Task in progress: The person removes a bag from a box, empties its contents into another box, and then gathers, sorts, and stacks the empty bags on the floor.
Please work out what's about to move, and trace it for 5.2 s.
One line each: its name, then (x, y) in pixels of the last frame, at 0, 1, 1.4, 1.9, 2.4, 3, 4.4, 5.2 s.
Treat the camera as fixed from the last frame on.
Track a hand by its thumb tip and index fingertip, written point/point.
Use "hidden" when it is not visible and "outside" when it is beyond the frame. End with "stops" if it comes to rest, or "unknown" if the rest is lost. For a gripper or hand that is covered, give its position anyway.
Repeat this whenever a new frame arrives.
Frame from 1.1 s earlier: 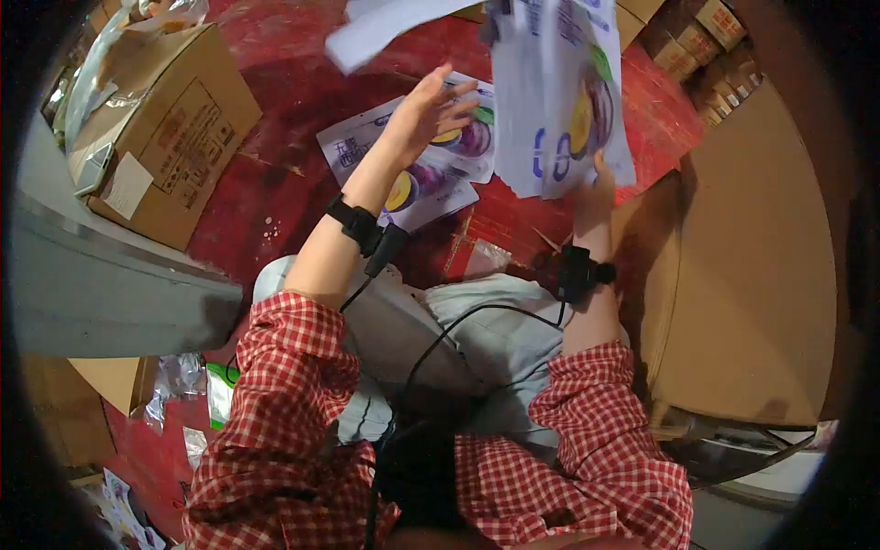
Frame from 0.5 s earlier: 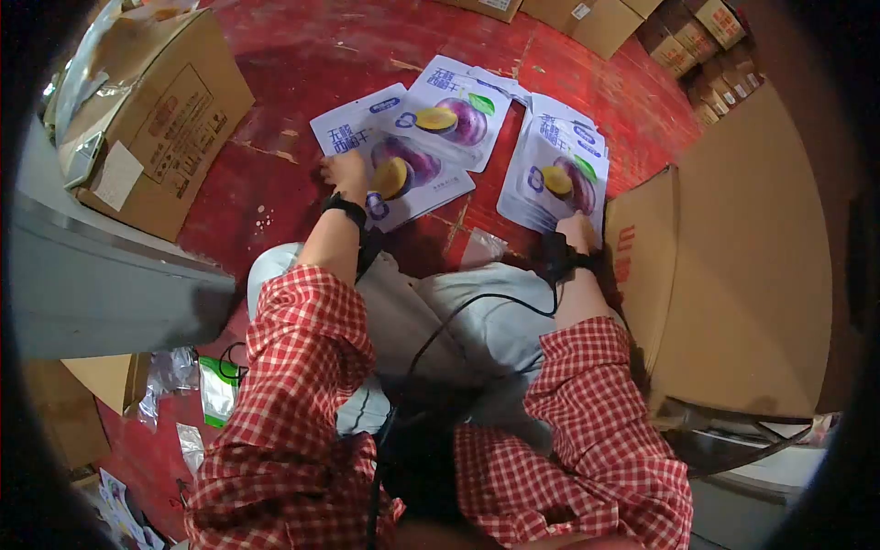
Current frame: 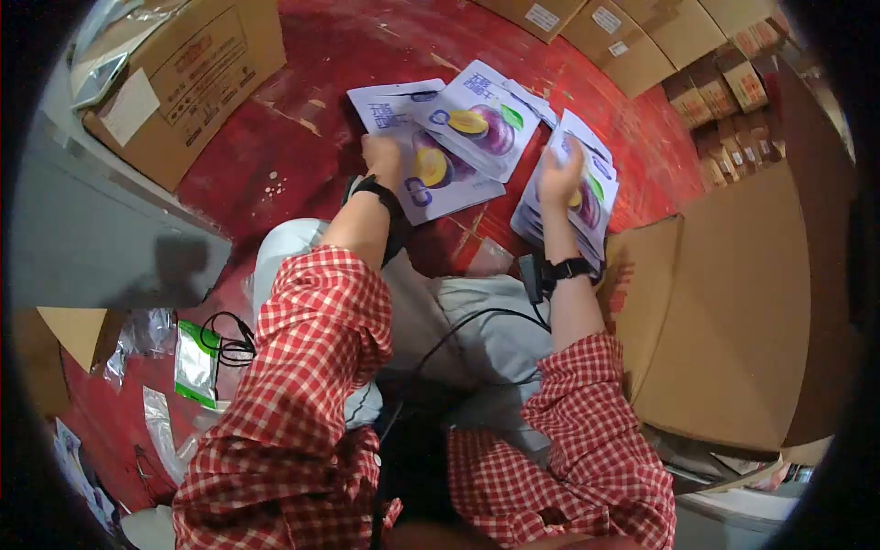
thick stack of plum-print bags: (575, 192) (575, 192) (575, 192) (575, 192) (575, 192) (572, 199) (657, 100) (557, 123)
small stack of plum-print bags: (443, 144) (440, 147) (449, 67) (622, 155) (570, 199) (575, 196) hidden hidden
left hand: (389, 135)/(380, 134) (409, 129)/(410, 134) (427, 63)/(433, 57) (463, 75)/(465, 86) (473, 112)/(468, 117) (538, 184)/(523, 192) (542, 136)/(531, 86) (478, 109)/(483, 97)
right hand: (546, 148)/(569, 139) (502, 208)/(486, 180) (503, 149)/(492, 107) (687, 173)/(693, 144) (567, 223)/(564, 201) (569, 235)/(575, 227) (605, 161)/(607, 144) (575, 162)/(584, 157)

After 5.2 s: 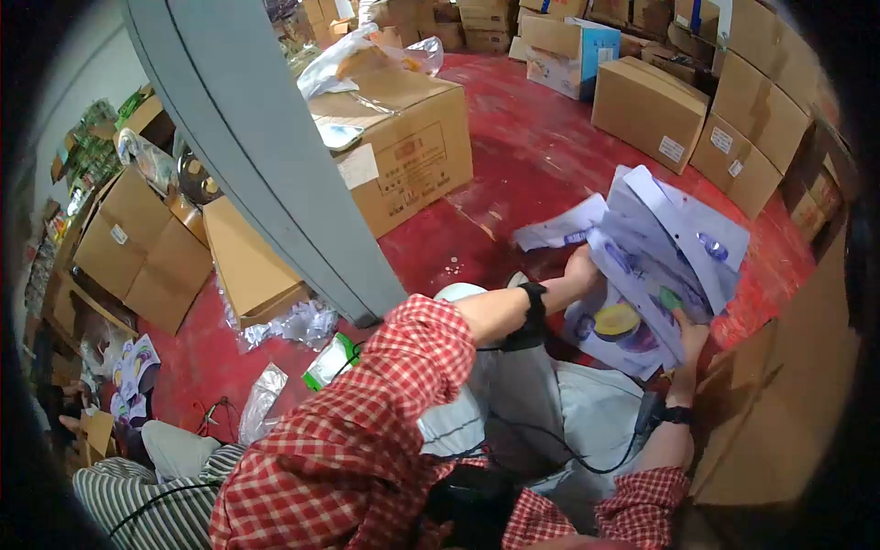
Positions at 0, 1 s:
thick stack of plum-print bags: (653, 275) (658, 294)
left hand: (609, 261)/(615, 252) (366, 372)/(359, 357)
right hand: (677, 310)/(687, 306) (741, 326)/(756, 296)

